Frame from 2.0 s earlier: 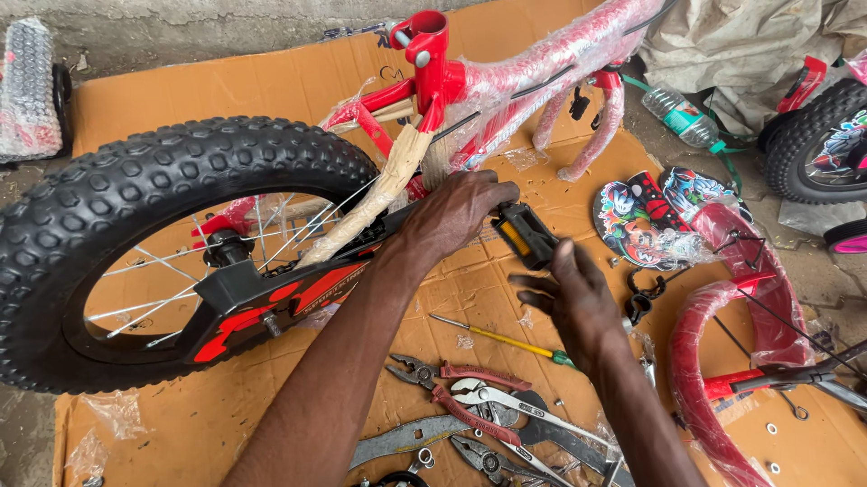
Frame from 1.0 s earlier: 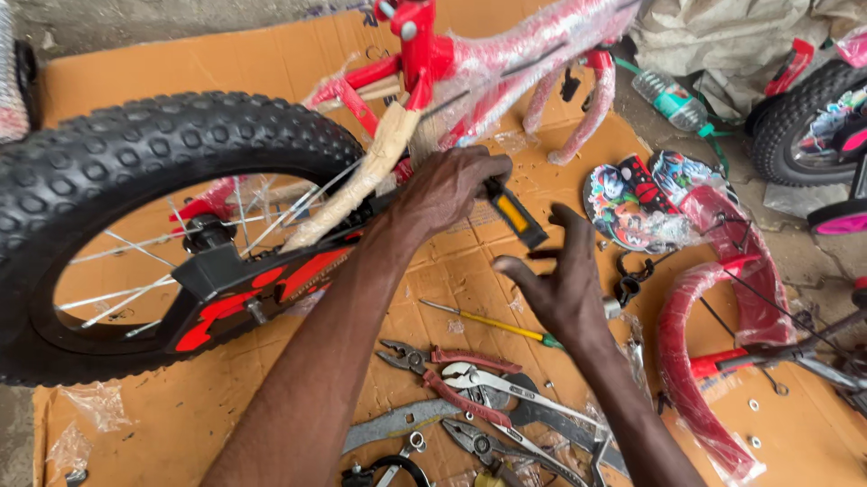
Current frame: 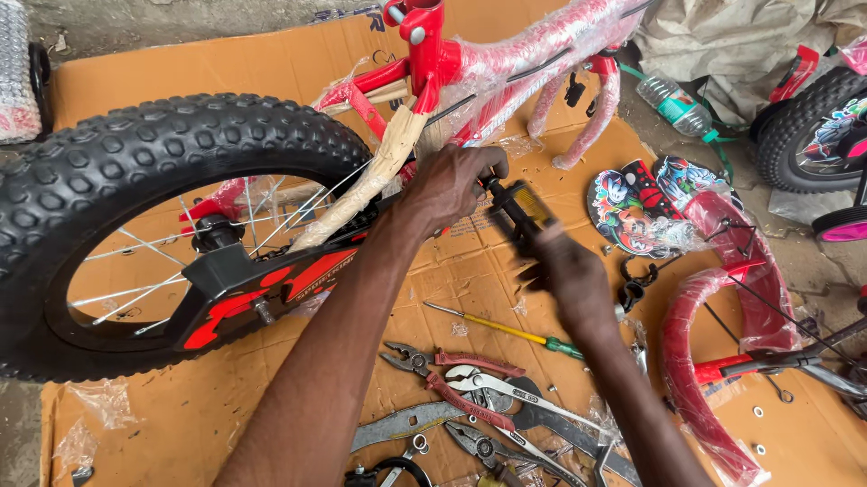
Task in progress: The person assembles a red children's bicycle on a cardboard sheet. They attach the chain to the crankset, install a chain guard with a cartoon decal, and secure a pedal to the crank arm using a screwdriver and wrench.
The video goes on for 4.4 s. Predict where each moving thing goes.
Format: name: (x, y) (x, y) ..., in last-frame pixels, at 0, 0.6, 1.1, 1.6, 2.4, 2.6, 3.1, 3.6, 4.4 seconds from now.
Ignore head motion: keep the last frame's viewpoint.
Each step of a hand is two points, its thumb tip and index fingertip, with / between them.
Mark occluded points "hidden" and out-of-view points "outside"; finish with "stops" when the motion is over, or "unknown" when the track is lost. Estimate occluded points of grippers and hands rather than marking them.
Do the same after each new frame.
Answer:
black pedal with orange reflector: (523, 214) (520, 220) stops
flat grey steel wrench: (404, 422) (404, 422) (404, 422) (404, 422) (404, 422) (404, 422) (404, 422) (494, 376) (645, 300)
right hand: (552, 230)/(528, 247) (569, 234)/(514, 267) (531, 250)/(557, 230) (532, 255)/(541, 248) (515, 259)/(548, 244) (542, 210)/(508, 254) (529, 243)/(503, 274) (363, 437)/(343, 418) (661, 277)/(639, 282)

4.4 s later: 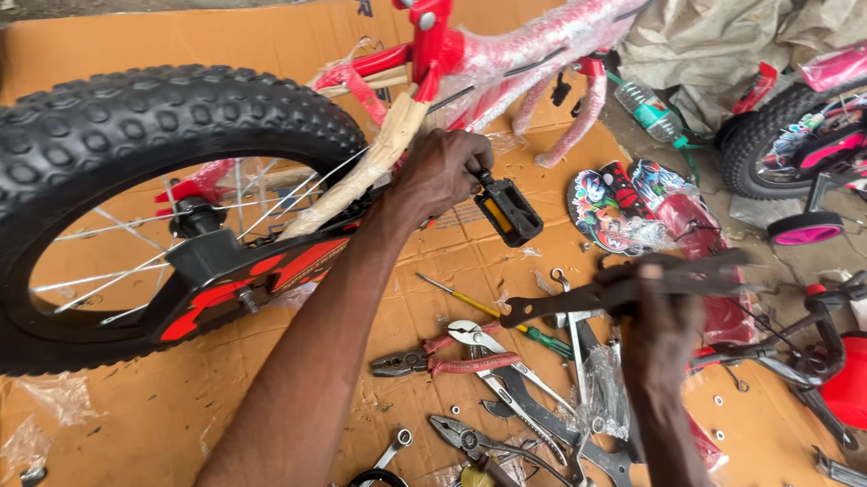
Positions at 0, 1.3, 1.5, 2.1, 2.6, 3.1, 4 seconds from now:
flat grey steel wrench: (626, 289) (413, 269) (396, 260) (376, 266) (492, 320) (433, 299) (404, 258)
left hand: (471, 178)/(482, 166) (151, 22)/(71, 112) (146, 21)/(70, 105) (149, 34)/(82, 108) (153, 30)/(79, 99) (155, 35)/(97, 101) (154, 39)/(95, 114)
right hand: (641, 267)/(619, 273) (406, 301)/(402, 284) (383, 297)/(378, 279) (360, 290)/(370, 277) (445, 295)/(476, 264) (405, 336)/(415, 309) (400, 305)/(380, 280)

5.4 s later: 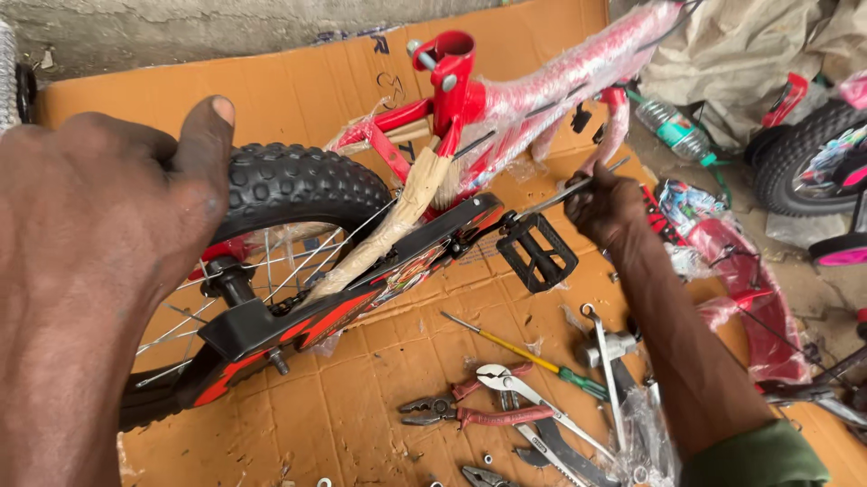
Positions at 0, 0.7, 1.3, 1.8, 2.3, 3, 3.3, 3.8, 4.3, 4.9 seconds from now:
flat grey steel wrench: (566, 193) (559, 217) (621, 127) (437, 263) (437, 252) (599, 148) (561, 143) (408, 275) (462, 391) (535, 327)
red plastic-wrapped mudguard: (715, 314) (715, 314) (715, 314) (715, 314) (715, 314) (715, 314) (715, 314) (715, 314) (715, 314) (720, 371)
red children's bicycle: (425, 179) (419, 189) (417, 188) (431, 185) (425, 177) (439, 184) (426, 176) (432, 190) (444, 186) (419, 178)
left hand: (218, 127)/(167, 201) (261, 144)/(184, 225) (265, 125)/(183, 197) (278, 125)/(190, 188) (287, 135)/(196, 196) (305, 149)/(215, 213) (282, 132)/(189, 204) (292, 128)/(203, 174) (300, 152)/(207, 179) (274, 132)/(222, 155)
right hand: (600, 162)/(585, 175) (565, 196)/(558, 202) (609, 127)/(609, 131) (414, 310)/(406, 287) (390, 317)/(392, 254) (558, 147)/(565, 144) (516, 192)/(553, 135) (421, 303)/(405, 287) (423, 483)/(394, 468) (689, 340)/(728, 322)

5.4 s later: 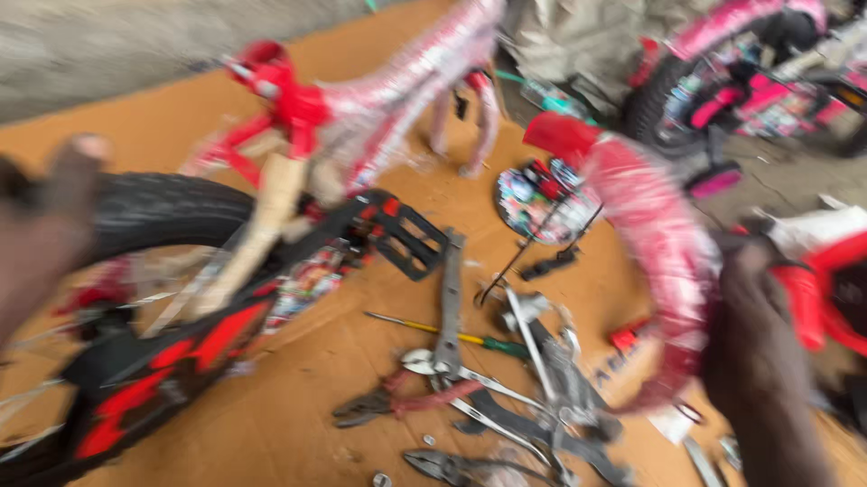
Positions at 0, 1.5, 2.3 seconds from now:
red plastic-wrapped mudguard: (667, 243) outside outside
right hand: (707, 274)/(713, 254) (33, 179)/outside (344, 155)/(331, 139)

